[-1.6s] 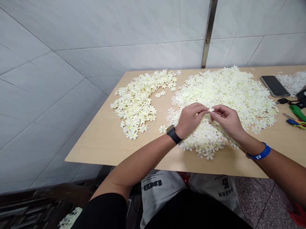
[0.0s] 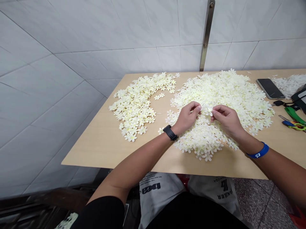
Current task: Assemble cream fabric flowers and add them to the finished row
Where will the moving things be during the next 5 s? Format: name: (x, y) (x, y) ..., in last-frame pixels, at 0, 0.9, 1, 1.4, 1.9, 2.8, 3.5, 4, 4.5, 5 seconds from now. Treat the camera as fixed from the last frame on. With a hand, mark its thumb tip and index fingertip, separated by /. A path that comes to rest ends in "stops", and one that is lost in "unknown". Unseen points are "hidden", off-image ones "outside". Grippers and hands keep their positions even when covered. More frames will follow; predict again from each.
left hand: (202, 106)/(200, 111) (207, 112)/(208, 113) (207, 112)/(208, 113) (208, 112)/(209, 113) (208, 113)/(208, 114) (204, 108)/(203, 110) (208, 112)/(208, 114) stops

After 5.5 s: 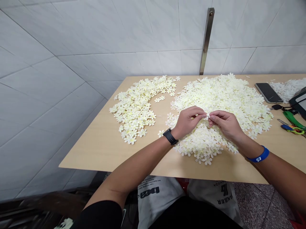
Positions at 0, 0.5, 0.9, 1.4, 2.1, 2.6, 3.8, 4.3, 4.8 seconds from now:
left hand: (207, 115)/(207, 118) (207, 115)/(207, 117) (207, 115)/(207, 118) (207, 116)/(207, 118) (207, 116)/(207, 118) (207, 116)/(206, 119) (213, 120)/(200, 125) (208, 117)/(208, 116) (213, 122)/(207, 96)

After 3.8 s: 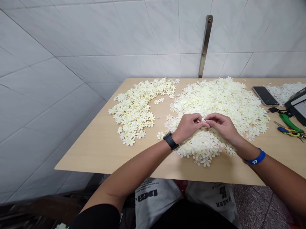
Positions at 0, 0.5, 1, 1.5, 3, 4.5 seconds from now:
cream fabric flower: (203, 120) (208, 117) (211, 119) (211, 116) (208, 117) (205, 119)
left hand: (212, 122)/(199, 127) (206, 119)/(207, 118) (212, 124)/(205, 99) (205, 119)/(207, 108) (198, 112)/(197, 115) (204, 117)/(202, 122)
right hand: (206, 121)/(206, 121) (210, 116)/(210, 119) (212, 114)/(213, 118) (214, 116)/(213, 118) (211, 117)/(210, 121) (208, 120)/(208, 123)

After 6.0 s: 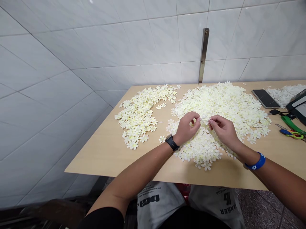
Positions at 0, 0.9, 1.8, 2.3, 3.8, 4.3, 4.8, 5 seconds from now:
cream fabric flower: (164, 105) (164, 105) hidden hidden (217, 79) (242, 64) (222, 72) (227, 73)
left hand: (199, 119)/(200, 122) (199, 117)/(199, 112) (165, 105)/(167, 104) (164, 103)/(166, 105) (213, 76)/(210, 93) (238, 77)/(228, 85) (233, 82)/(213, 100) (227, 82)/(222, 99)
right hand: (209, 121)/(209, 125) (211, 120)/(212, 122) (215, 120)/(213, 121) (215, 120)/(212, 120) (209, 84)/(219, 100) (233, 72)/(237, 89) (220, 84)/(231, 99) (224, 82)/(232, 98)

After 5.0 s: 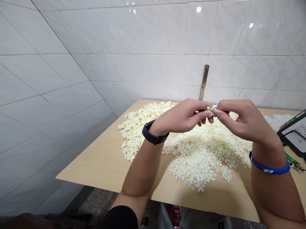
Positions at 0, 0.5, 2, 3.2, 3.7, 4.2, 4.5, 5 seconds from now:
cream fabric flower: (212, 111) (205, 115) (216, 100) (215, 97) (210, 107) (213, 103) (211, 103) (211, 101)
left hand: (215, 113)/(213, 124) (210, 121)/(202, 127) (216, 102)/(219, 104) (219, 98)/(227, 100) (215, 110)/(203, 118) (216, 105)/(218, 110) (212, 104)/(210, 113) (217, 105)/(217, 109)
right hand: (214, 112)/(220, 124) (208, 119)/(215, 128) (220, 99)/(216, 102) (218, 101)/(217, 100) (217, 105)/(211, 110) (216, 102)/(211, 106) (212, 103)/(208, 105) (213, 101)/(214, 100)

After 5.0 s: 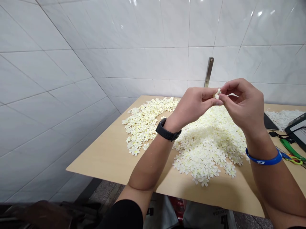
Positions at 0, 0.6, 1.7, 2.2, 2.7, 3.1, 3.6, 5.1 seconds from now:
cream fabric flower: (218, 94) (225, 88) (221, 91) (216, 99) (219, 93) (216, 92) (218, 92) (219, 93)
left hand: (224, 99)/(223, 103) (228, 91)/(239, 86) (219, 95)/(229, 93) (217, 102)/(219, 100) (218, 95)/(225, 95) (219, 96)/(217, 97) (225, 96)/(220, 99) (223, 97)/(218, 102)
right hand: (220, 94)/(221, 94) (220, 93)/(218, 94) (219, 95)/(218, 103) (220, 99)/(218, 107) (223, 94)/(217, 95) (217, 96)/(213, 96) (219, 96)/(220, 98) (217, 95)/(219, 95)

